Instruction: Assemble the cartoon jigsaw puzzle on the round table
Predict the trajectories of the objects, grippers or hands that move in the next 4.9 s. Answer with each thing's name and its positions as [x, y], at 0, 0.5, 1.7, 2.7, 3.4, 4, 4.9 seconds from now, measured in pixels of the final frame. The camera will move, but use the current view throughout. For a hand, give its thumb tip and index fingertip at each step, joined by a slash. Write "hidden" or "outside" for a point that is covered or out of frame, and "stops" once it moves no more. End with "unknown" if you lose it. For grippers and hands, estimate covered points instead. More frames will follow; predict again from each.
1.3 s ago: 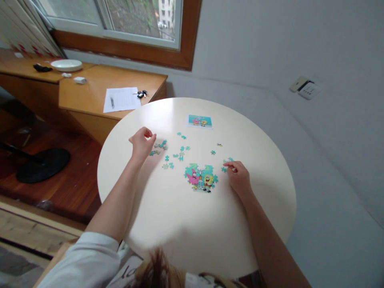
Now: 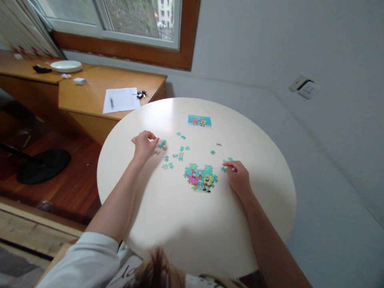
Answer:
right hand: [229, 168]/[223, 166] [229, 168]/[223, 166] [244, 165]/[238, 160] [232, 167]/[228, 165] [224, 170]/[225, 168] stops

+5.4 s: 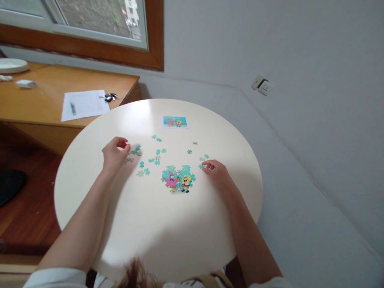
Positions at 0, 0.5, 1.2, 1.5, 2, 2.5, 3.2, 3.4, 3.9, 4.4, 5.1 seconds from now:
teal puzzle piece: [201, 166] [201, 167] [196, 168] [193, 170] [193, 169] [192, 170] [192, 171] [192, 171] [192, 171] hidden hidden
left hand: [128, 145]/[128, 143] [130, 145]/[129, 144] [131, 145]/[130, 144] [131, 145]/[130, 144] [131, 145]/[130, 144] [130, 145]/[130, 144] [130, 145]/[130, 143] [130, 145]/[129, 144] [130, 145]/[129, 144] [132, 145]/[132, 144] [149, 151]/[151, 150]
right hand: [204, 169]/[202, 165] [204, 169]/[201, 166] [198, 167]/[197, 167] [194, 170]/[192, 171] [193, 170]/[191, 171] [193, 170]/[192, 171] [194, 172]/[193, 170] [195, 169]/[194, 168] [193, 170]/[193, 169] [189, 167]/[186, 162] [170, 183]/[171, 167]

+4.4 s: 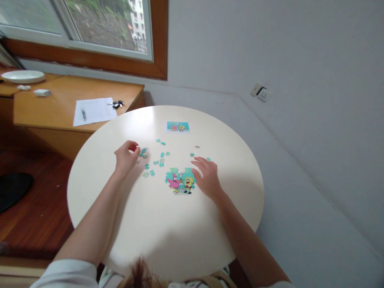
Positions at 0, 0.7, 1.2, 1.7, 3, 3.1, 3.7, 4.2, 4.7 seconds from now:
teal puzzle piece: hidden hidden hidden hidden [196, 174] [196, 174] [195, 174] [214, 171] [212, 178]
left hand: [139, 148]/[138, 147] [154, 154]/[156, 153] [165, 176]/[171, 174] [173, 189]/[175, 177] [199, 197]/[196, 178] stops
right hand: [192, 169]/[189, 164] [174, 185]/[175, 169] [207, 164]/[201, 162] [202, 169]/[196, 171] [197, 172]/[197, 174] [196, 172]/[197, 174] [194, 173]/[197, 175] [212, 169]/[214, 170] [211, 175]/[212, 177]

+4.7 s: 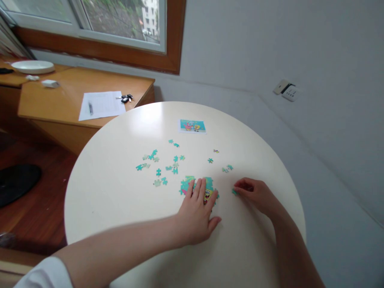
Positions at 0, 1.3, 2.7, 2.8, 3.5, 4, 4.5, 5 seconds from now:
green-teal puzzle piece: [210, 160] [210, 160] [210, 160] [210, 160] [209, 160] [210, 159] [213, 160] [218, 166]
left hand: [222, 219]/[216, 191] [218, 215]/[218, 193] [218, 214]/[218, 193] [218, 214]/[218, 193] [218, 214]/[218, 193] [218, 215]/[219, 193] [218, 215]/[222, 197] [219, 216]/[221, 196]
right hand: [233, 188]/[234, 189] [238, 176]/[233, 174] [223, 167]/[223, 158] [220, 164]/[222, 156] [208, 161]/[209, 159] [209, 162]/[210, 158] [211, 161]/[212, 159] [218, 166]/[215, 163]

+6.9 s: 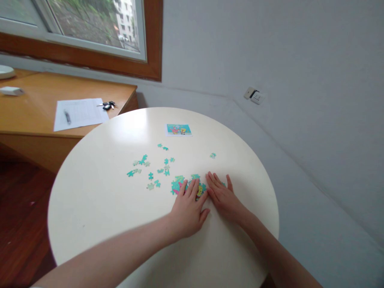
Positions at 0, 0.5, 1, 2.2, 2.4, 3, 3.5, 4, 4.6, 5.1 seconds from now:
pale green puzzle piece: [167, 168] [167, 168] [167, 168] [168, 167] [173, 166] [180, 165] [182, 166] [184, 165] [180, 165] hidden
right hand: [208, 188]/[204, 176] [216, 189]/[209, 181] [169, 165]/[165, 160] [169, 168]/[165, 169] [174, 166]/[168, 167] [183, 166]/[178, 164] [182, 166]/[181, 166] [184, 164]/[181, 164] [179, 164]/[179, 165] [170, 173]/[168, 168]

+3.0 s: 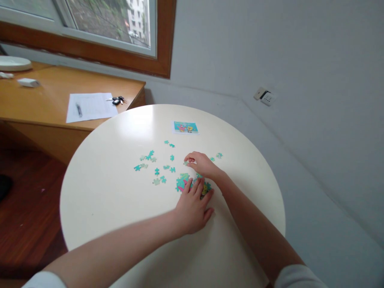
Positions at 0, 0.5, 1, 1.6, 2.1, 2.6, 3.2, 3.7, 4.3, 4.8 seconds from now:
teal puzzle piece: [172, 170] [172, 170] [172, 170] [172, 170] [172, 170] [173, 170] [177, 160] [185, 153] stops
right hand: [189, 164]/[184, 162] [188, 164]/[187, 164] [190, 162]/[187, 162] [184, 161]/[185, 162] [175, 170]/[174, 165] [175, 172]/[174, 167] [176, 161]/[177, 161] [187, 154]/[187, 154] [176, 156]/[177, 154] [167, 169]/[167, 166]

